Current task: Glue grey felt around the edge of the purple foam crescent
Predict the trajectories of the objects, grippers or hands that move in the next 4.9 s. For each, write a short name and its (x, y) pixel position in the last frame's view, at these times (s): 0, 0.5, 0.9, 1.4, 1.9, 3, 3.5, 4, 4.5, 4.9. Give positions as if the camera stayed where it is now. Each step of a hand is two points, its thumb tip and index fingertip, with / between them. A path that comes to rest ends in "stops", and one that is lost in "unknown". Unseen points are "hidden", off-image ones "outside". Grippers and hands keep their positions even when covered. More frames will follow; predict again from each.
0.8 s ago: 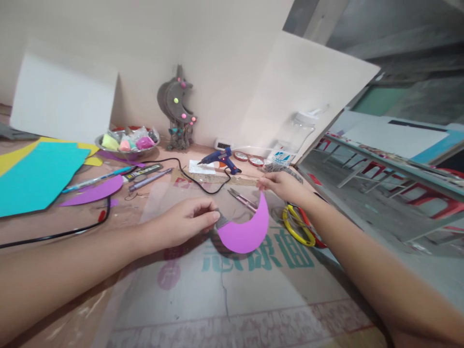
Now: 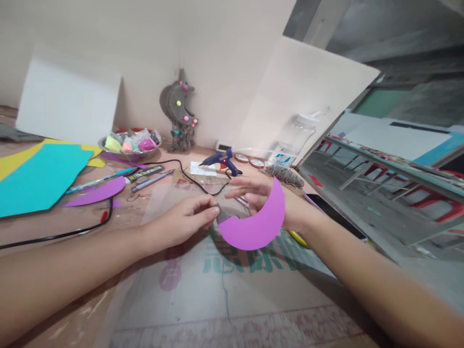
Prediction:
purple foam crescent: (261, 229) (258, 229) (258, 227) (245, 190) (247, 186) (250, 204) (242, 199) (239, 196) (238, 187) (235, 188)
grey twine strand: (224, 211) (225, 216) (225, 216) (215, 196) (219, 203) (224, 212) (222, 211) (221, 211) (220, 211) (217, 213)
left hand: (220, 211)/(211, 222) (219, 211)/(211, 222) (219, 211)/(210, 222) (211, 192)/(207, 205) (222, 206)/(221, 206) (220, 217)/(220, 223) (225, 218)/(220, 223) (220, 210)/(216, 220) (216, 201)/(216, 215) (218, 206)/(214, 218)
right hand: (245, 194)/(233, 183) (231, 213)/(234, 214) (232, 210)/(236, 214) (248, 186)/(239, 183) (230, 204)/(237, 221) (230, 213)/(225, 212) (229, 217)/(224, 215) (236, 206)/(235, 216) (232, 203)/(236, 219) (231, 207)/(235, 223)

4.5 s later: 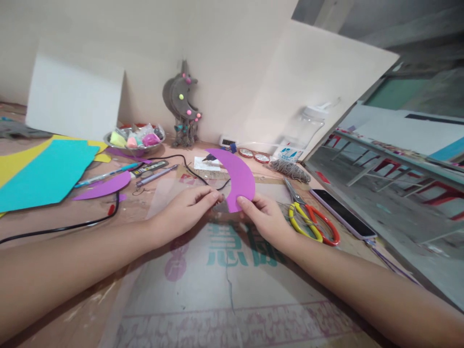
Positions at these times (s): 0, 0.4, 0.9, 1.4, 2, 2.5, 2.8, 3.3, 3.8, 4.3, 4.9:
purple foam crescent: (242, 182) (239, 183) (246, 177) (251, 183) (245, 179) (255, 197) (259, 212) (261, 215) (261, 213) (247, 180) (218, 241)
grey twine strand: (224, 205) (221, 207) (224, 199) (227, 203) (220, 193) (225, 203) (225, 207) (228, 210) (228, 209) (217, 192) (224, 209)
left hand: (220, 195)/(220, 210) (222, 200)/(218, 212) (221, 192)/(217, 206) (223, 209)/(219, 218) (218, 190)/(213, 206) (224, 199)/(216, 209) (224, 200)/(215, 214) (226, 206)/(218, 217) (225, 204)/(216, 216) (213, 188)/(217, 190) (221, 193)/(215, 203)
right hand: (236, 198)/(240, 213) (236, 201)/(239, 218) (240, 195)/(244, 213) (233, 202)/(231, 205) (258, 183)/(246, 195) (237, 207)/(231, 199) (234, 203)/(233, 203) (233, 199)/(233, 205) (234, 196)/(238, 209) (264, 184)/(248, 185) (237, 223)/(227, 230)

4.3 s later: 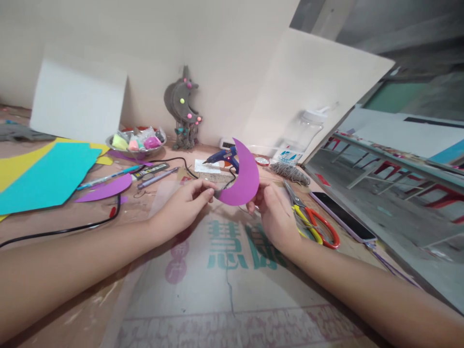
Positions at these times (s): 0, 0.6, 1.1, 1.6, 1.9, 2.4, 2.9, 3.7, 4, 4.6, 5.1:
purple foam crescent: (247, 183) (218, 244) (217, 232) (218, 236) (219, 237) (215, 240) (213, 239) stops
blue hot glue gun: (225, 156) (225, 156) (225, 156) (227, 156) (226, 158) (267, 157) (271, 215) (264, 219) (265, 222) (266, 219) (266, 215)
grey twine strand: (218, 194) (224, 212) (226, 212) (228, 217) (230, 216) (226, 225) (226, 219) (222, 225) stops
left hand: (213, 191)/(217, 193) (222, 195)/(215, 205) (221, 192)/(214, 204) (220, 195)/(213, 207) (220, 196)/(216, 207) (220, 195)/(212, 206) stops
right hand: (264, 187)/(248, 187) (237, 225)/(227, 232) (258, 187)/(250, 183) (236, 168)/(238, 158) (225, 167)/(226, 164) (256, 166)/(249, 167) (255, 225)/(254, 223) (249, 226)/(258, 225) (248, 230)/(258, 229) (249, 226)/(260, 226) (250, 222)/(259, 223)

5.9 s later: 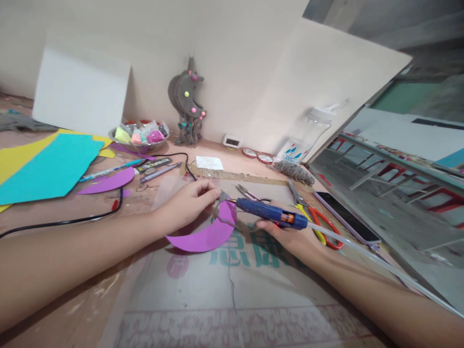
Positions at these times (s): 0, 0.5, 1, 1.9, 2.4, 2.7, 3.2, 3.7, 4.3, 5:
blue hot glue gun: (272, 214) (272, 212) (272, 209) (245, 150) (234, 155) stops
grey twine strand: (227, 222) (226, 222) (229, 223) (232, 225) (231, 225) (231, 222) (231, 212) (236, 205) stops
right hand: (256, 219)/(264, 221) (256, 217)/(266, 220) (257, 215)/(265, 220) (241, 159)/(245, 161) (234, 164)/(239, 162) (248, 169)/(252, 169) (238, 224)/(238, 209) (247, 211)/(246, 207) (249, 210)/(247, 210) (250, 203)/(248, 207)

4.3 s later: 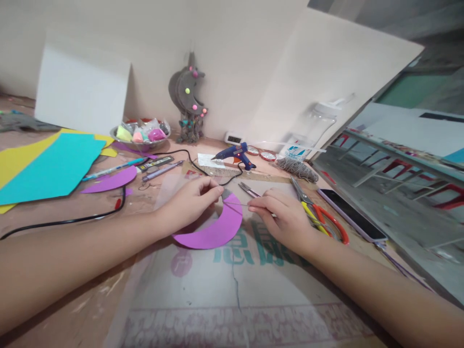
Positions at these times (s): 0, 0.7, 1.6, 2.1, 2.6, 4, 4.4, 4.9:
purple foam crescent: (220, 231) (223, 239) (220, 250) (221, 255) (222, 252) (224, 256) (226, 245) (225, 245)
left hand: (223, 188)/(216, 199) (227, 193)/(221, 204) (231, 203)/(224, 212) (234, 208)/(226, 216) (232, 203)/(225, 212) (232, 206)/(224, 214) (230, 199)/(222, 210) (232, 200)/(226, 210)
right hand: (253, 208)/(251, 208) (254, 201)/(252, 205) (247, 199)/(245, 204) (247, 200)/(245, 205) (256, 190)/(247, 182) (240, 207)/(241, 209) (245, 203)/(237, 205) (238, 211)/(242, 218)

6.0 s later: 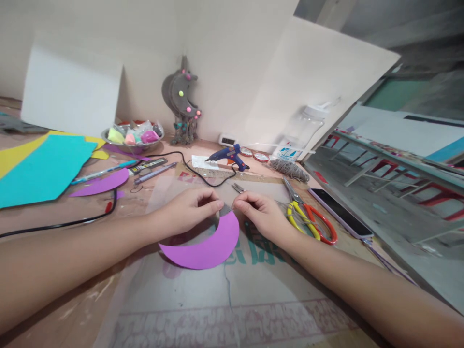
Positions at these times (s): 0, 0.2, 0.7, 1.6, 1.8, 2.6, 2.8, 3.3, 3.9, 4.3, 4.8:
purple foam crescent: (215, 249) (215, 250) (216, 243) (216, 250) (216, 252) (225, 244) (221, 238) (219, 235) (217, 235) (218, 231) (220, 234)
grey twine strand: (229, 207) (229, 207) (230, 204) (229, 209) (229, 211) (235, 202) (233, 198) (228, 196) (233, 198) stops
left hand: (224, 204)/(217, 214) (224, 204)/(217, 214) (223, 199)/(216, 211) (223, 205)/(218, 215) (224, 207)/(219, 216) (222, 201)/(216, 211) (219, 197)/(213, 206) (220, 196)/(215, 207) (220, 198)/(214, 208) (219, 194)/(214, 206) (221, 197)/(217, 209)
right hand: (235, 202)/(235, 210) (236, 201)/(234, 210) (237, 204)/(231, 192) (235, 205)/(236, 212) (234, 206)/(236, 214) (247, 192)/(239, 190) (241, 198)/(242, 194) (231, 207)/(238, 219) (242, 199)/(239, 185) (243, 207)/(240, 199) (242, 204)/(238, 198)

